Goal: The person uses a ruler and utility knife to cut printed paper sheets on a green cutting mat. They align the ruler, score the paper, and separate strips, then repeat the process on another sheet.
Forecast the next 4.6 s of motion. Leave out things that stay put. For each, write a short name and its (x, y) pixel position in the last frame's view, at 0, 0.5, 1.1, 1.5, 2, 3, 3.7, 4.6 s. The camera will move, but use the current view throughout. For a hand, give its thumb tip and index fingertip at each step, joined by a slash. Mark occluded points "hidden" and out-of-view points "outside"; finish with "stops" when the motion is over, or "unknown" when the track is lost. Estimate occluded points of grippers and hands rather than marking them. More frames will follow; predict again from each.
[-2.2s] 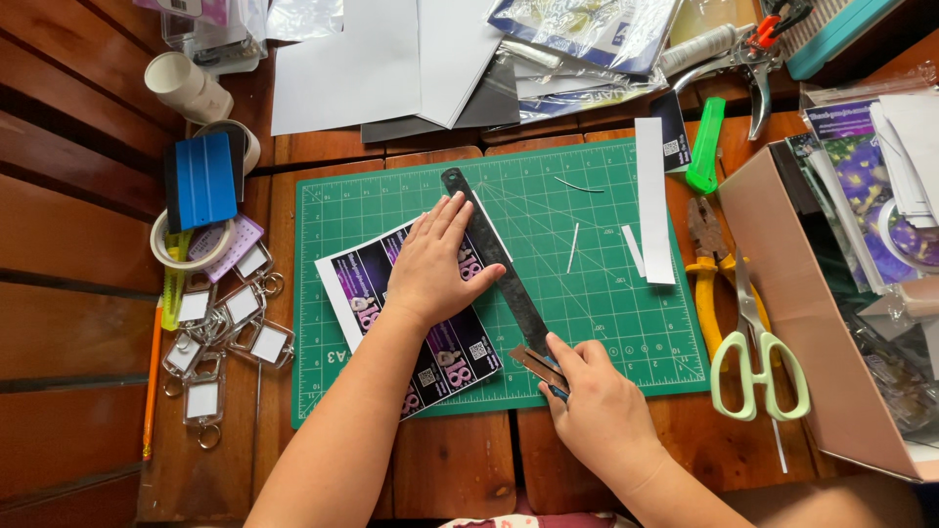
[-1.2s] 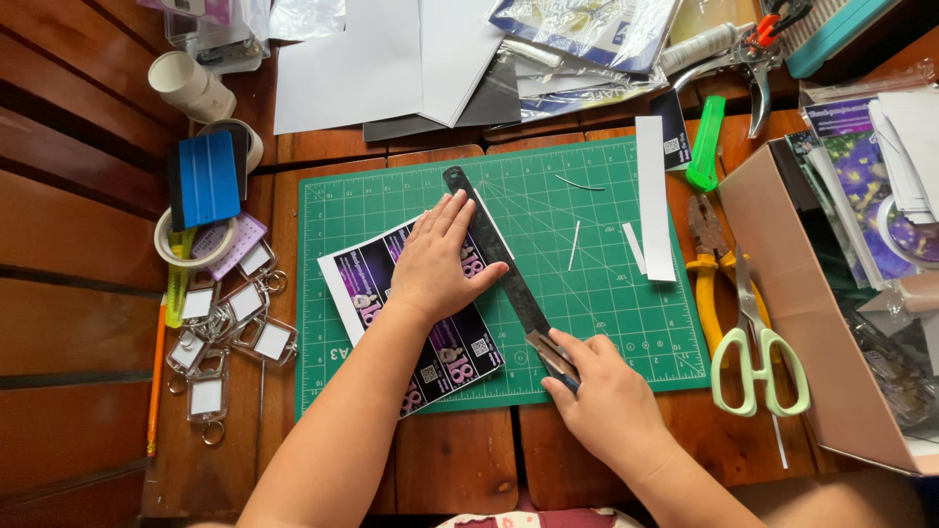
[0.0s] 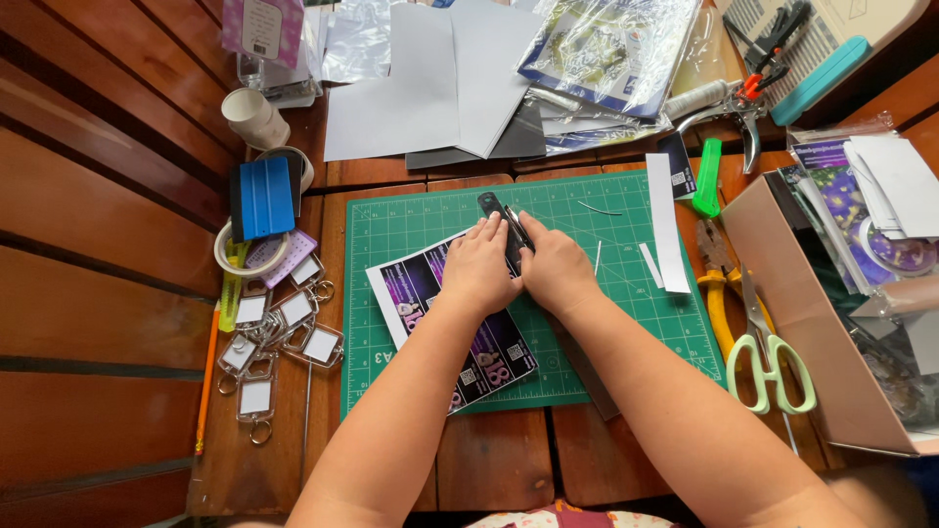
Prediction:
dark metal ruler: (537, 293) (536, 296) (540, 293) (545, 299) (544, 297) (566, 307) (597, 301) (537, 298)
blue and black utility knife: (522, 239) (520, 240) (550, 286) (599, 309) (600, 354) (617, 368) (651, 372) (580, 356)
purple printed paper sheet: (455, 315) (454, 317) (454, 318) (453, 318) (453, 320) (392, 325) (474, 305) (464, 299)
left hand: (522, 262)/(505, 224) (523, 264)/(504, 225) (534, 281)/(503, 223) (537, 284)/(504, 224) (462, 307)/(407, 263) (326, 332)/(331, 296) (456, 248)/(478, 244) (529, 304)/(503, 231)
right hand: (524, 252)/(523, 215) (525, 251)/(520, 215) (557, 301)/(546, 265) (596, 335)/(596, 291) (590, 395)/(610, 343) (608, 398)/(610, 395) (640, 398)/(639, 384) (572, 393)/(576, 350)

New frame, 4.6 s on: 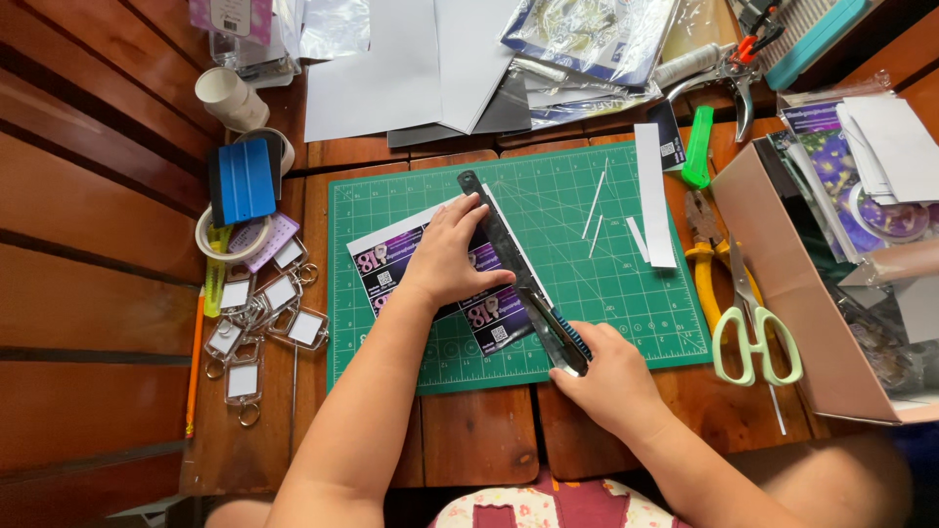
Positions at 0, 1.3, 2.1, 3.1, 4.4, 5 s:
blue and black utility knife: (565, 333) (560, 331) (559, 331) (574, 368) stops
right hand: (557, 370)/(562, 328) (555, 367)/(559, 328) (555, 368)/(558, 328) (574, 402)/(580, 360) stops

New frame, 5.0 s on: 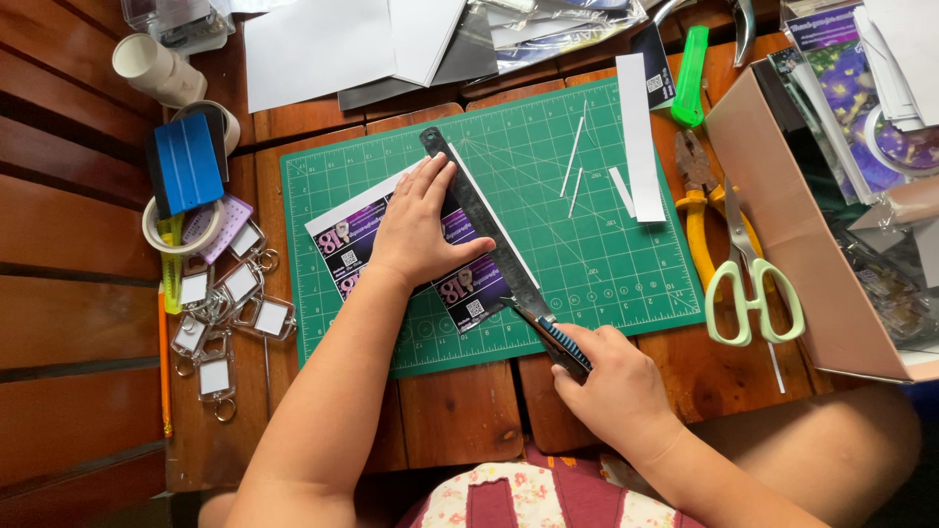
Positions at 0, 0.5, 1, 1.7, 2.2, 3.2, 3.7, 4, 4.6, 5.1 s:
blue and black utility knife: (555, 340) (554, 340) (554, 237) (469, 174) (464, 174) (522, 265) (573, 337) (602, 335) (561, 227) (577, 305)
long thin white paper strip: hidden hidden hidden hidden hidden hidden (482, 222) (482, 222) (528, 204) (583, 191)
left hand: (494, 244)/(452, 162) (493, 247)/(451, 164) (512, 278)/(450, 170) (498, 268)/(447, 169) (477, 223)/(445, 169) (508, 271)/(446, 170) (511, 272)/(447, 162) (510, 273)/(448, 164) (510, 272)/(448, 169) (491, 244)/(438, 161)
right hand: (561, 372)/(558, 327) (560, 371)/(559, 328) (542, 275)/(549, 226) (470, 191)/(468, 151) (466, 193)/(461, 153) (528, 286)/(517, 240) (575, 362)/(563, 308) (603, 364)/(590, 302) (565, 254)/(557, 209) (557, 337)/(583, 294)

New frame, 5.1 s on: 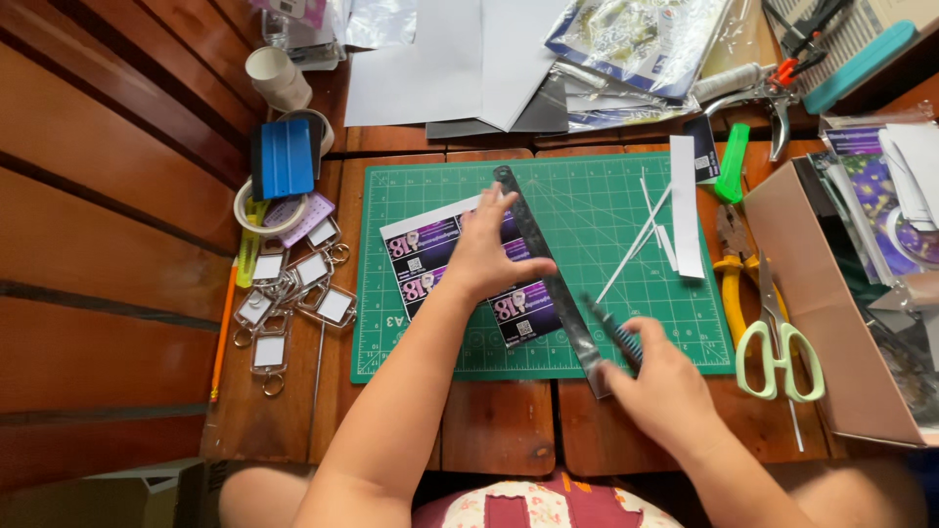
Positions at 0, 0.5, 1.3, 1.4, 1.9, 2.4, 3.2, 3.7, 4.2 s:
dark metal ruler: (546, 273) (558, 269) (613, 299) (607, 295) (574, 285) (535, 262) stops
blue and black utility knife: (621, 339) (603, 359) (708, 383) (699, 381) (648, 359) (564, 352) stops
purple printed paper sheet: (469, 273) (478, 271) (475, 274) (463, 275) (485, 261) stops
left hand: (556, 271)/(516, 194) (441, 223)/(401, 202) (415, 215)/(429, 178) (431, 212)/(450, 180) (506, 227)/(504, 193) (532, 259)/(500, 190) (539, 278)/(506, 202) stops
right hand: (601, 365)/(625, 331) (600, 387)/(618, 355) (676, 415)/(685, 414) (666, 417)/(671, 416) (612, 390)/(608, 367) (565, 369)/(572, 328) stops

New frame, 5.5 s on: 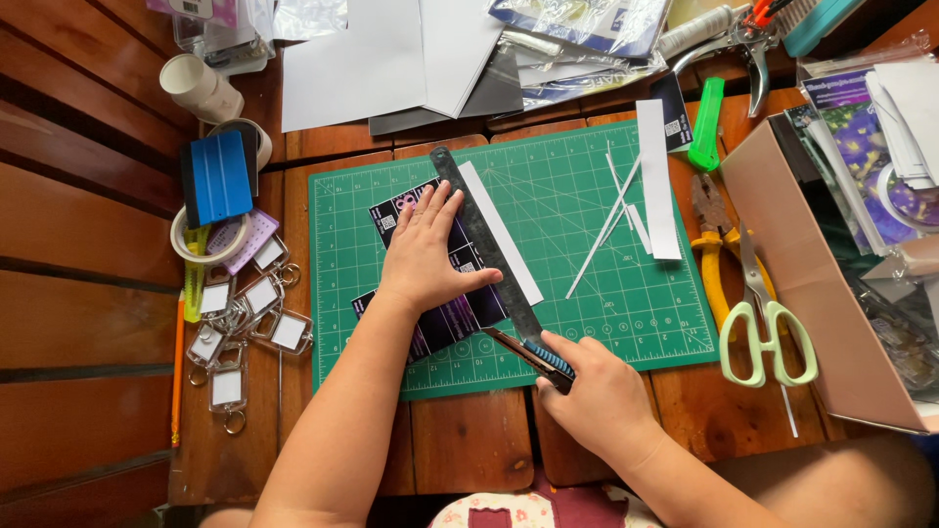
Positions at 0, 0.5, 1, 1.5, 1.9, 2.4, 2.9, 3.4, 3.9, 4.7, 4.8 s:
blue and black utility knife: (541, 358) (542, 357) (544, 356) (495, 198) (474, 197) (470, 206) (513, 277) (562, 354) (538, 287) (546, 342) (547, 340)
wide white paper strip: hidden hidden hidden hidden hidden hidden (494, 228) (505, 234) (515, 229) (572, 215) (572, 215)
left hand: (500, 277)/(459, 191) (501, 277)/(458, 191) (500, 278)/(457, 192) (502, 285)/(457, 192) (493, 275)/(458, 189) (488, 262)/(456, 190) (501, 282)/(455, 188) (505, 284)/(453, 183) (503, 286)/(455, 189) (445, 303)/(383, 271) (446, 302)/(380, 274)
right hand: (543, 382)/(544, 335) (544, 381)/(544, 334) (540, 382)/(545, 336) (499, 225)/(499, 177) (482, 218)/(479, 173) (475, 213)/(472, 178) (523, 301)/(514, 257) (570, 385)/(558, 330) (547, 309)/(533, 264) (533, 376)/(560, 327) (541, 372)/(560, 323)

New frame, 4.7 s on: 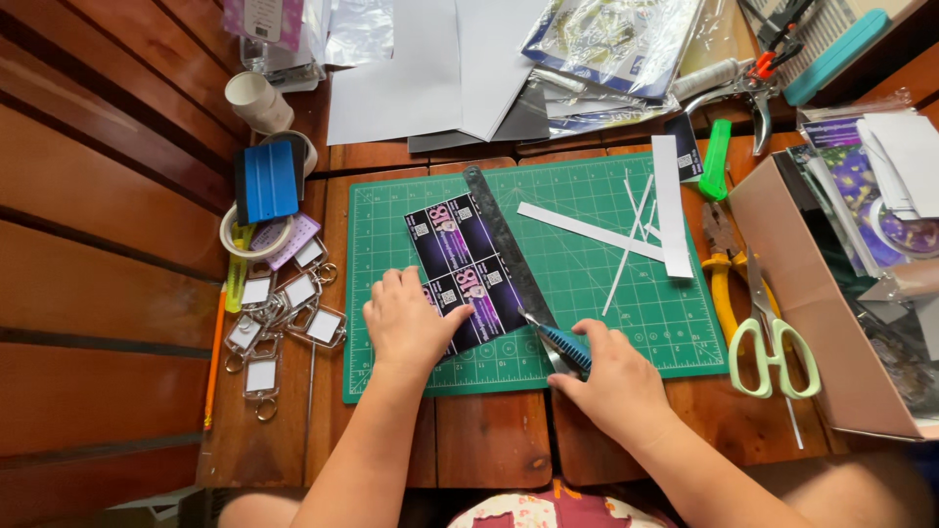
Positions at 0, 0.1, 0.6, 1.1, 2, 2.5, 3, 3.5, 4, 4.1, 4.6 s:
dark metal ruler: (521, 274) (521, 275) (527, 270) (595, 242) (539, 286) (543, 285) stops
blue and black utility knife: (563, 348) (565, 345) (590, 327) (656, 338) (610, 356) (599, 364) (596, 357) (595, 362) stops
left hand: (470, 306)/(414, 273) (471, 305)/(411, 276) (469, 258)/(399, 236) (462, 218)/(488, 205) (518, 271)/(506, 244) (522, 270)/(520, 242) (538, 279)/(519, 234) stops
right hand: (551, 378)/(577, 334) (559, 374)/(577, 330) (582, 353)/(589, 364) (624, 365)/(628, 346) (580, 391)/(598, 351) (597, 388)/(589, 346) (595, 380)/(588, 339) (589, 387)/(589, 340) (595, 393)/(591, 349) stops

